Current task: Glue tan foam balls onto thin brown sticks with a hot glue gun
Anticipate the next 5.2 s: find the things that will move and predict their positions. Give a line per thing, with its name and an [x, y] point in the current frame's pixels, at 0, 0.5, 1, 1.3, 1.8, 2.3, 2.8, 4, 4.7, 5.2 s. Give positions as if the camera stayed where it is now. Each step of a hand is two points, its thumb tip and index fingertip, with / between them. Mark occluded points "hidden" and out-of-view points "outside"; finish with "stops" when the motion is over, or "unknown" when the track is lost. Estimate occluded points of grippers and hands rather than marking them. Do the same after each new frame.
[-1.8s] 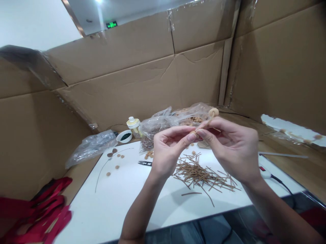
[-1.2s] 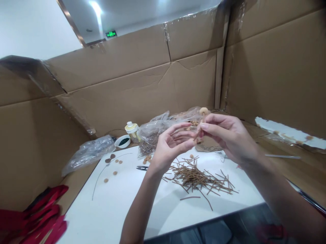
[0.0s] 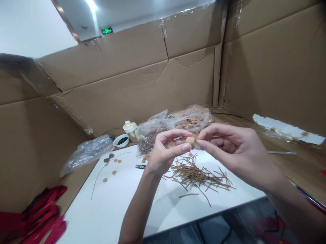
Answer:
brown stick with two tan balls: [198, 142] [196, 144] [196, 149] [198, 141] [200, 142] hidden hidden hidden hidden hidden
white hot glue gun: [245, 157] [245, 157] [245, 157] [245, 157] [245, 157] [245, 157] [245, 157] [245, 157] [267, 151] [269, 187]
tan foam ball: hidden hidden hidden hidden hidden hidden hidden hidden [167, 149] [183, 153]
left hand: [195, 147]/[192, 136] [194, 145]/[196, 140] [182, 136]/[181, 138] [181, 134]/[181, 136] [183, 136]/[183, 139] [187, 128]/[182, 119] [181, 127]/[176, 118] [167, 161]/[171, 160] [169, 152]/[169, 149] [183, 158]/[188, 149]
right hand: [197, 144]/[198, 147] [198, 146]/[196, 147] [216, 152]/[202, 136] [206, 161]/[201, 151] [210, 150]/[207, 151] [245, 123]/[247, 129] [235, 162]/[234, 158] [245, 162]/[253, 162] [257, 160]/[262, 162] [245, 192]/[247, 200]

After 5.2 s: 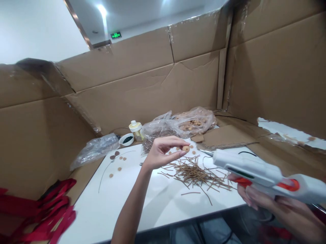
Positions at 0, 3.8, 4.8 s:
white hot glue gun: [260, 178] [244, 187] [267, 185]
tan foam ball: [186, 149] [181, 142] [185, 142]
left hand: [186, 154]/[191, 146] [184, 146]/[180, 142] [189, 145]/[185, 145]
right hand: [243, 189]/[246, 197] [222, 184]/[221, 180] [239, 186]/[240, 185]

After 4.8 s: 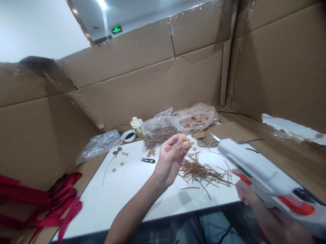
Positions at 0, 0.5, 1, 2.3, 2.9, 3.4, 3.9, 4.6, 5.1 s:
white hot glue gun: [265, 182] [241, 152] hidden [236, 157] stops
tan foam ball: [182, 138] [180, 131] [179, 118] [177, 127] [180, 136] [182, 138] [183, 139] [184, 139] [181, 132]
tan foam ball: [186, 145] [181, 136] [180, 124] hidden hidden hidden hidden hidden hidden
thin brown stick: hidden hidden hidden [193, 144] [188, 134] [187, 137] [189, 138] [193, 131] [195, 127]
left hand: [186, 141]/[183, 141] [180, 133]/[180, 129] [179, 119]/[180, 117] [178, 129]/[176, 125] [181, 140]/[181, 132] [184, 141]/[184, 134] [186, 143]/[185, 136] [186, 141]/[186, 136] [183, 134]/[182, 131]
right hand: [236, 182]/[239, 181] [236, 154]/[251, 162] unknown

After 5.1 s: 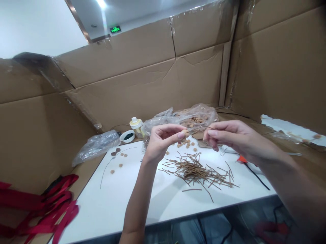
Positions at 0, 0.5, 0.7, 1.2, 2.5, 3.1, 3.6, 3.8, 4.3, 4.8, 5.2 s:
tan foam ball: [185, 132] [186, 136] hidden hidden [197, 118] [193, 119] [198, 117] [200, 116] [201, 118] [209, 146] [211, 155]
thin brown stick: [201, 127] [202, 133] [202, 132] [199, 132] [193, 129] [192, 128] [197, 125] [198, 124] [195, 125] [200, 136] [201, 148]
left hand: [187, 135]/[186, 131] [187, 138]/[187, 134] [188, 137]/[188, 134] [189, 135]/[189, 132] [187, 128]/[185, 130] [187, 129]/[186, 130] [189, 131]/[190, 127] [192, 134]/[192, 127] [193, 131]/[193, 127] [190, 134]/[195, 134] [196, 139]/[198, 145]
right hand: [208, 133]/[205, 143] [215, 140]/[213, 146] [213, 145]/[209, 145] [205, 141]/[204, 141] [191, 134]/[193, 131] [190, 136]/[191, 134] [195, 130]/[196, 126] [196, 131]/[197, 128] [193, 132]/[192, 132] [216, 130]/[216, 135] [219, 145]/[206, 149]

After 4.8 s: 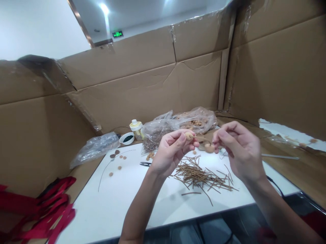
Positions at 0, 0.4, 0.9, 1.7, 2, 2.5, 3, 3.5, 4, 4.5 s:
tan foam ball: [209, 148] [211, 156] [218, 156] [222, 154] [220, 152] [266, 124] hidden hidden hidden hidden
tan foam ball: [189, 137] [193, 141] [190, 138] [194, 144] [194, 144] [241, 140] hidden hidden hidden hidden
thin brown stick: [201, 138] [202, 150] [204, 153] [207, 160] [206, 160] [254, 129] hidden hidden hidden hidden
tan foam ball: hidden hidden hidden hidden hidden hidden hidden hidden [168, 153] [183, 136]
left hand: [191, 136]/[195, 137] [197, 141]/[199, 147] [195, 137]/[195, 146] [198, 139]/[197, 150] [198, 140]/[195, 152] [187, 126]/[190, 123] [183, 126]/[184, 124] [158, 122]/[163, 124] [162, 125]/[166, 127] [185, 143]/[185, 134]
right hand: [215, 133]/[215, 137] [219, 147]/[206, 151] [223, 158]/[211, 151] [215, 156]/[216, 158] [217, 155]/[217, 160] [263, 127]/[263, 127] [266, 165]/[258, 159] [180, 156]/[181, 155] [164, 154]/[165, 154] [184, 136]/[185, 135]

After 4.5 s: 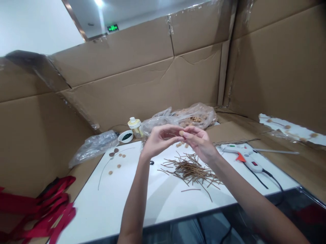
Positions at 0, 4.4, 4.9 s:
tan foam ball: [182, 134] [190, 138] [177, 147]
left hand: [183, 140]/[184, 132] [190, 138]/[192, 136] [181, 150]/[177, 150]

